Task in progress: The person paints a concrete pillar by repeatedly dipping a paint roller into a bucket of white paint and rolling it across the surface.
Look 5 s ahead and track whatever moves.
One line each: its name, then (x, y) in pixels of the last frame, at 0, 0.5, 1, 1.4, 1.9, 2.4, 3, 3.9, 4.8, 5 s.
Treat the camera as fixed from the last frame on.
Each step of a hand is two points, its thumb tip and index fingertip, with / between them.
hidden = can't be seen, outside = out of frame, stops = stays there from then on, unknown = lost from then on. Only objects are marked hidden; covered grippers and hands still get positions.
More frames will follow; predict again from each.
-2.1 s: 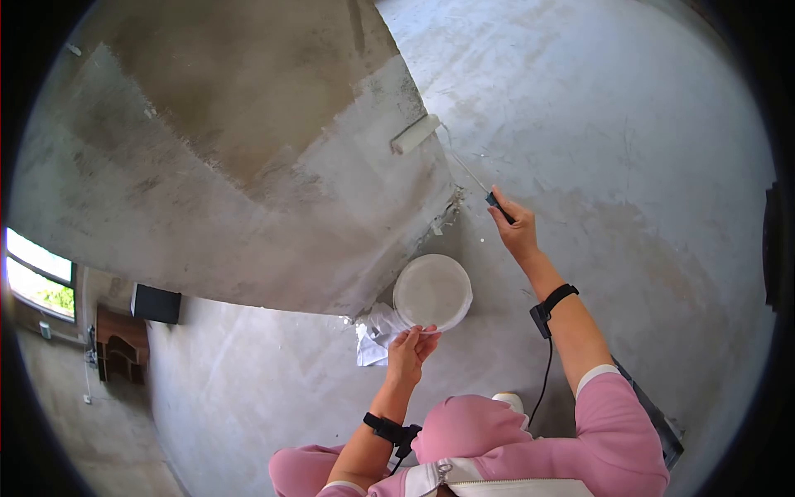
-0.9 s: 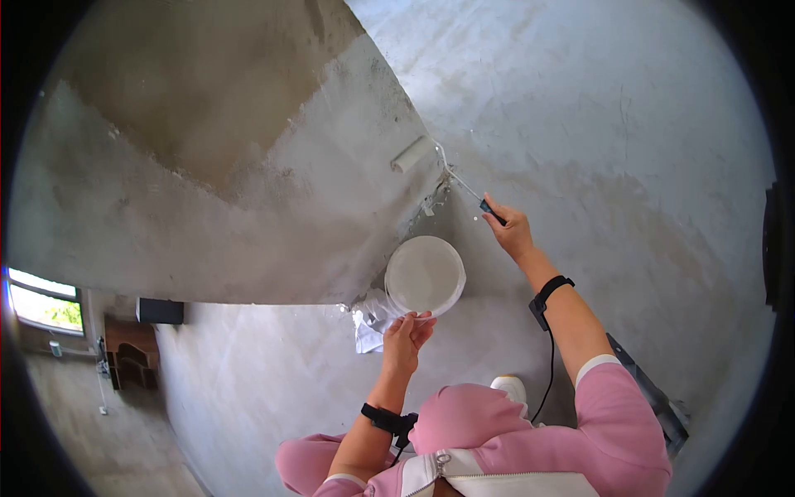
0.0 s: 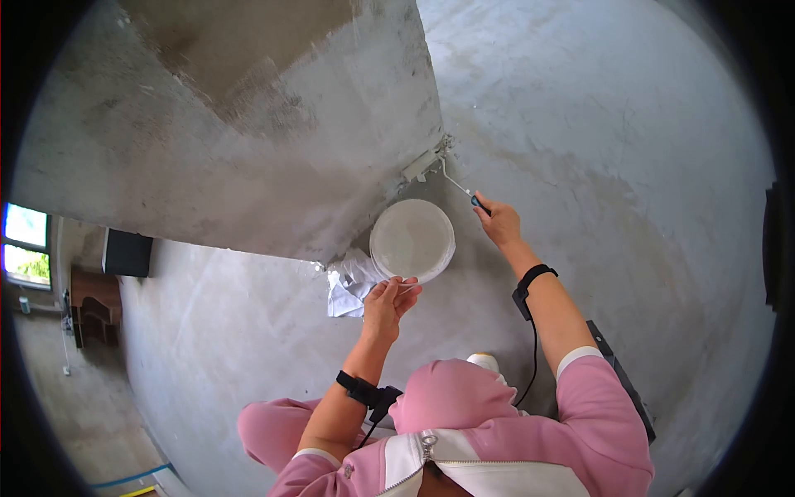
small paint roller with blue handle: (446, 176) (465, 149) (462, 140) (450, 136) (446, 161) (435, 165) (416, 175) (395, 176) (395, 174) (383, 203)
white paint bucket: (412, 241) (411, 243) (413, 242) (410, 244) (392, 300) (373, 306) (360, 317) (350, 320) (361, 317) (364, 319)
right hand: (477, 208)/(478, 192) (496, 180)/(497, 168) (494, 169)/(495, 156) (489, 178)/(488, 162) (474, 186)/(475, 176) (464, 188)/(466, 177) (444, 194)/(447, 182) (433, 201)/(440, 186) (432, 225)/(436, 201) (424, 245)/(425, 227)

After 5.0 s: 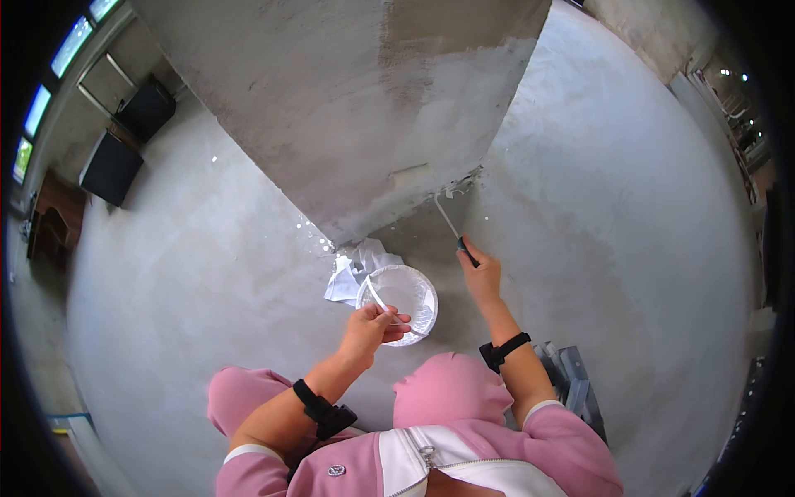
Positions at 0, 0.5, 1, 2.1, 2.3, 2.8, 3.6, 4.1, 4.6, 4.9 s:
small paint roller with blue handle: (437, 203) (462, 135) (448, 161) (428, 208) (425, 216) (440, 133) (403, 136) (462, 223) (458, 289) (438, 288)
white paint bucket: (397, 304) (402, 304) (402, 303) (401, 303) (399, 305) (398, 305) (395, 306) (416, 294) (424, 286) (422, 287)
left hand: (391, 311)/(395, 311) (391, 308)/(394, 310) (388, 307)/(392, 310) (389, 307)/(391, 310) (390, 307)/(392, 310) (391, 308)/(395, 310) (392, 306)/(396, 309) (416, 289)/(421, 293) (401, 305)/(406, 313) (400, 309)/(405, 316)
right hand: (463, 251)/(468, 235) (475, 214)/(487, 188) (468, 232)/(477, 206) (451, 260)/(455, 242) (449, 260)/(452, 245) (463, 219)/(473, 191) (428, 225)/(427, 196) (493, 278)/(495, 253) (501, 312)/(495, 296) (463, 304)/(468, 302)

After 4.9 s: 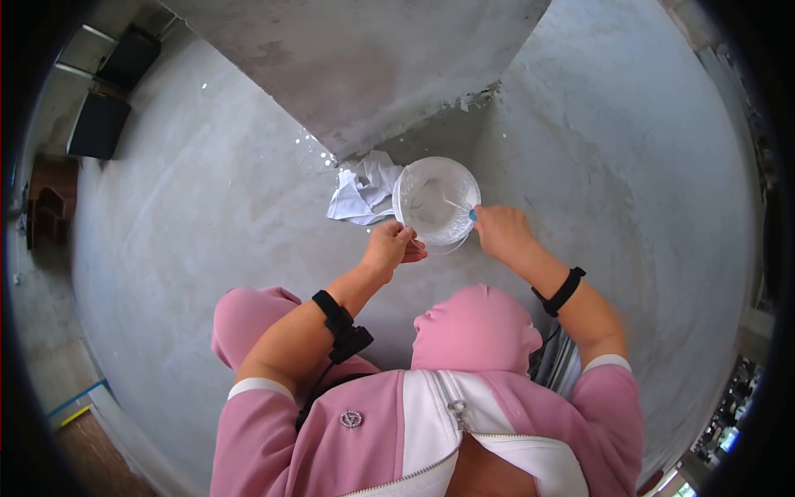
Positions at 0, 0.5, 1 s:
small paint roller with blue handle: (453, 205) (477, 208) (490, 174)
white paint bucket: (436, 204) (438, 194) (439, 139)
left hand: (410, 228)/(416, 235) (403, 202)/(410, 211) (407, 148)/(415, 157)
right hand: (481, 225)/(486, 223) (515, 226)/(511, 235) (534, 214)/(518, 208)

